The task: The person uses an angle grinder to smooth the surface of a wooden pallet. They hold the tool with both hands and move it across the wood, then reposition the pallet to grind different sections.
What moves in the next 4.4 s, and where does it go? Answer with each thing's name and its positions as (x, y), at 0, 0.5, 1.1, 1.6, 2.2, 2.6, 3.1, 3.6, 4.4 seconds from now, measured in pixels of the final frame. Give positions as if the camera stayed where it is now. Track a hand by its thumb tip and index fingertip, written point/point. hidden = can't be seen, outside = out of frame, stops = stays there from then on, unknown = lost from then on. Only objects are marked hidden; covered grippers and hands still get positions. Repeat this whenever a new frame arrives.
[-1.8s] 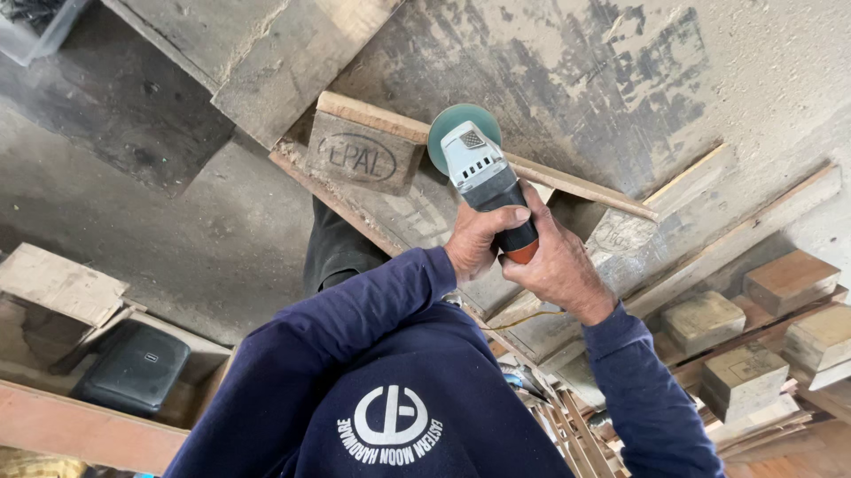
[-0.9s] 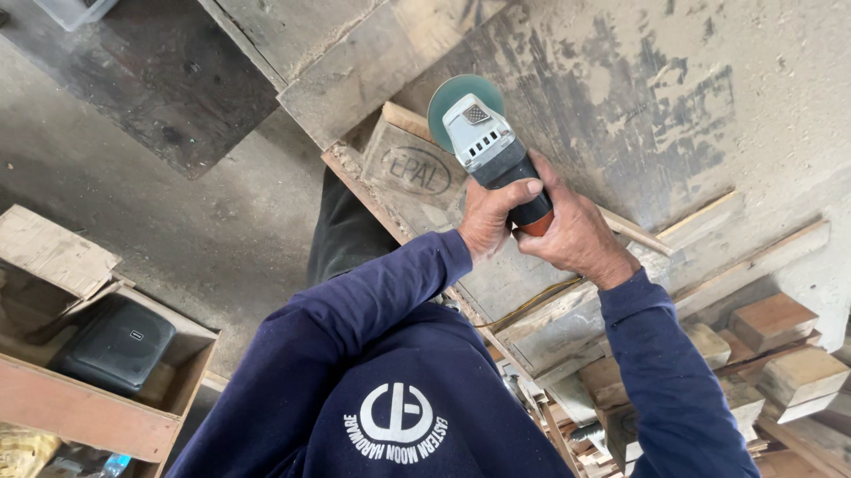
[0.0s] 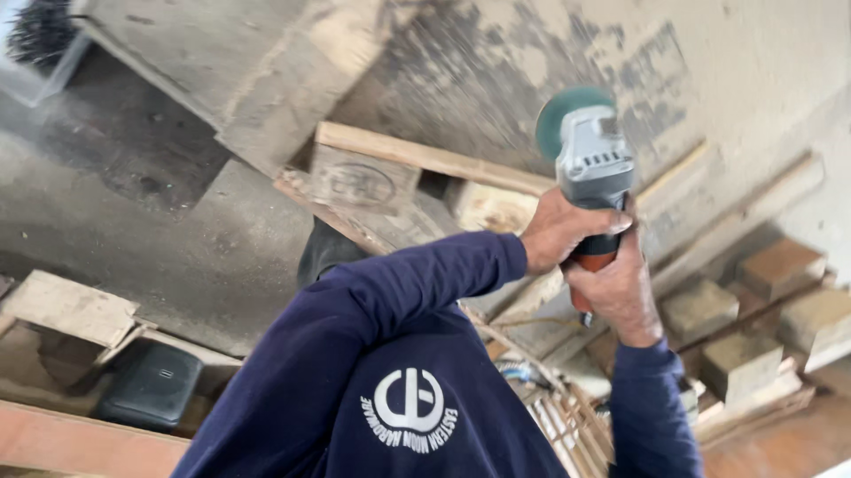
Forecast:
angle grinder with green disc: (594, 183) (583, 227) (646, 226) (656, 227) (612, 222) (577, 234) (598, 297) (620, 304) (581, 285)
left hand: (613, 226)/(613, 204) (593, 262)/(588, 250) (645, 250)/(635, 243) (656, 249)/(639, 242) (612, 249)/(598, 239) (575, 262)/(564, 252) (607, 321)/(599, 308) (632, 327)/(624, 315) (582, 297)/(578, 283)
right hand: (565, 259)/(617, 196) (542, 278)/(595, 247) (596, 242)/(624, 238) (619, 235)/(629, 237) (566, 234)/(586, 230) (528, 256)/(552, 241) (565, 344)/(610, 309) (598, 356)/(624, 316) (556, 333)/(612, 298)

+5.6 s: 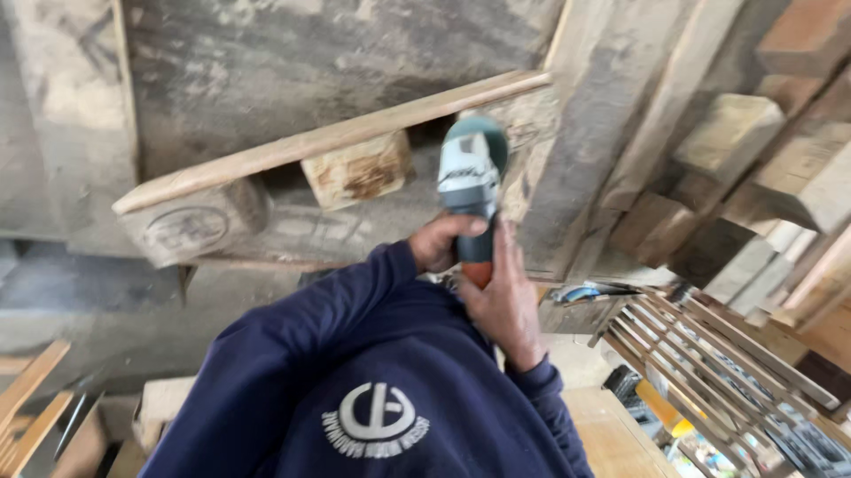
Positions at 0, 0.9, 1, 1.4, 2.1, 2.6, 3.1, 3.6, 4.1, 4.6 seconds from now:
angle grinder with green disc: (469, 197) (464, 226) (465, 220) (469, 217) (468, 231) (472, 234) (474, 217) (523, 208) (543, 166) (582, 154)
left hand: (484, 229)/(503, 220) (478, 244)/(493, 225) (475, 244)/(492, 227) (479, 245)/(493, 223) (481, 255)/(494, 237) (482, 266)/(500, 246) (486, 247)/(499, 226) (548, 230)/(544, 220) (569, 191)/(566, 178) (611, 178)/(604, 162)
right hand: (463, 282)/(509, 223) (456, 295)/(502, 231) (459, 294)/(501, 230) (461, 295)/(505, 231) (464, 302)/(506, 237) (466, 306)/(508, 244) (471, 293)/(511, 227) (510, 283)/(552, 218) (533, 242)/(576, 176) (562, 221)/(615, 166)

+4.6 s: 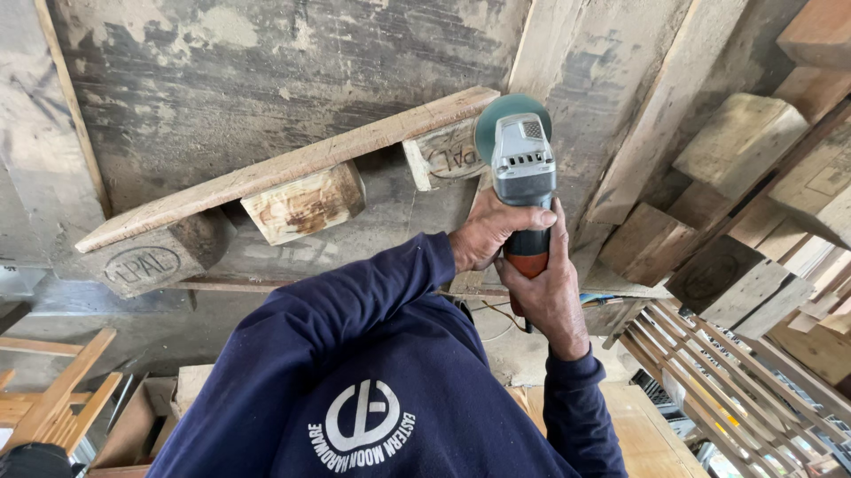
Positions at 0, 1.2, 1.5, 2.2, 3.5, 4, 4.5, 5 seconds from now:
angle grinder with green disc: (524, 190) (537, 190) (471, 221) (538, 193) (524, 221) (531, 220) (542, 206) (520, 230)
left hand: (548, 221)/(548, 198) (563, 223)/(564, 205) (506, 249)/(501, 225) (561, 229)/(561, 205) (559, 247)/(555, 237) (560, 250)/(557, 237) (562, 248)/(562, 240) (548, 260)/(547, 247)
right hand: (503, 262)/(563, 202) (519, 264)/(573, 204) (476, 300)/(516, 228) (518, 269)/(575, 205) (508, 296)/(550, 237) (514, 297)/(554, 237) (519, 292)/(561, 237) (504, 305)/(552, 241)

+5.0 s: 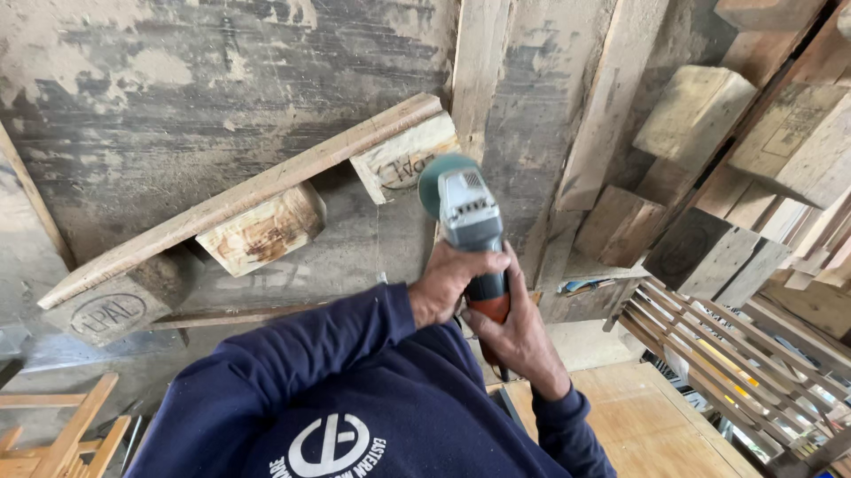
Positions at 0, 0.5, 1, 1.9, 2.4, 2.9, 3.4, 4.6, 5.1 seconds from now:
angle grinder with green disc: (472, 231) (472, 241) (463, 233) (442, 211) (418, 234) (441, 243) (438, 233) (426, 218) (492, 209)
left hand: (501, 258)/(500, 245) (501, 266)/(499, 252) (492, 265)/(490, 248) (471, 258)/(469, 232) (447, 262)/(451, 232) (471, 268)/(467, 240) (467, 271)/(467, 249) (460, 247)/(461, 227) (519, 242)/(518, 221)
right hand: (465, 308)/(506, 238) (460, 315)/(503, 248) (459, 315)/(496, 248) (445, 308)/(485, 234) (426, 315)/(457, 232) (445, 318)/(481, 240) (442, 321)/(478, 244) (449, 297)/(474, 215) (486, 283)/(529, 215)

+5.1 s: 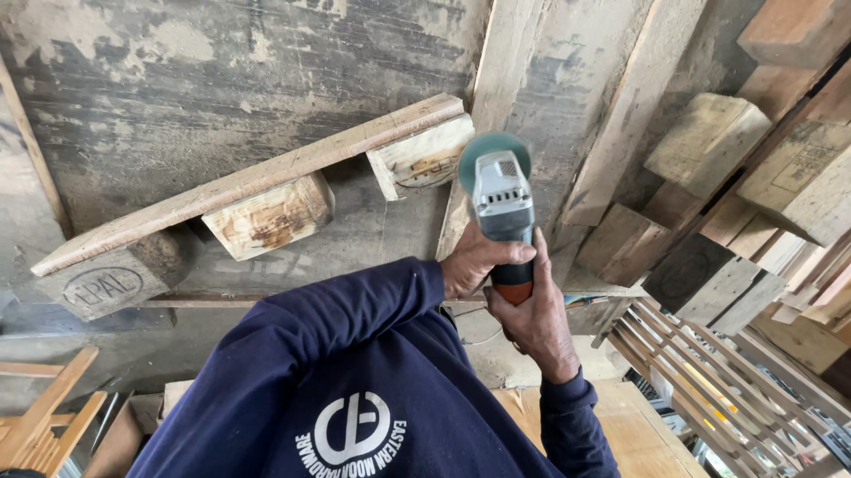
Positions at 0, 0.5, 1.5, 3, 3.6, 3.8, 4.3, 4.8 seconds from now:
angle grinder with green disc: (504, 215) (434, 252) (480, 234) (494, 217) (446, 230) (445, 227) (465, 210) (441, 245)
left hand: (528, 251)/(529, 230) (465, 283)/(462, 253) (509, 271)/(507, 245) (519, 254)/(519, 224) (471, 268)/(471, 238) (475, 261)/(478, 233) (491, 253)/(496, 230) (473, 273)/(476, 252)
right hand: (490, 289)/(540, 225) (445, 325)/(479, 253) (481, 307)/(521, 240) (491, 295)/(537, 223) (456, 307)/(490, 234) (454, 305)/(492, 232) (469, 293)/(512, 221) (452, 321)/(489, 243)

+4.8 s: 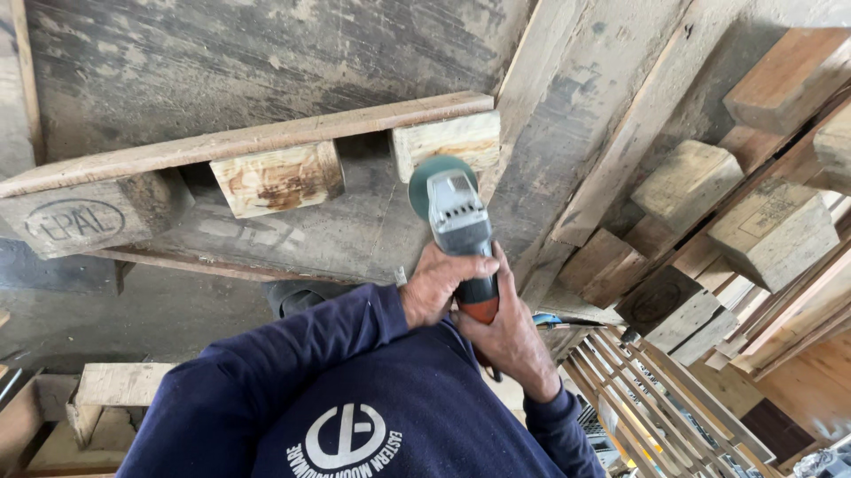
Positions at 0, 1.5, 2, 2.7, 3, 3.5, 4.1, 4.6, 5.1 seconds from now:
angle grinder with green disc: (460, 231) (442, 239) (447, 243) (490, 228) (505, 222) (470, 237) (506, 229) (527, 223) (468, 234)
left hand: (492, 260)/(493, 243) (472, 270)/(470, 247) (478, 275)/(475, 260) (516, 263)/(512, 238) (529, 259)/(530, 240) (500, 271)/(499, 247) (526, 264)/(528, 242) (548, 262)/(544, 243) (496, 266)/(489, 244)
right hand: (461, 308)/(504, 237) (443, 321)/(484, 246) (444, 323)/(487, 250) (477, 301)/(526, 239) (490, 295)/(540, 236) (464, 309)/(510, 245) (489, 297)/(538, 240) (492, 298)/(541, 249) (450, 315)/(496, 250)

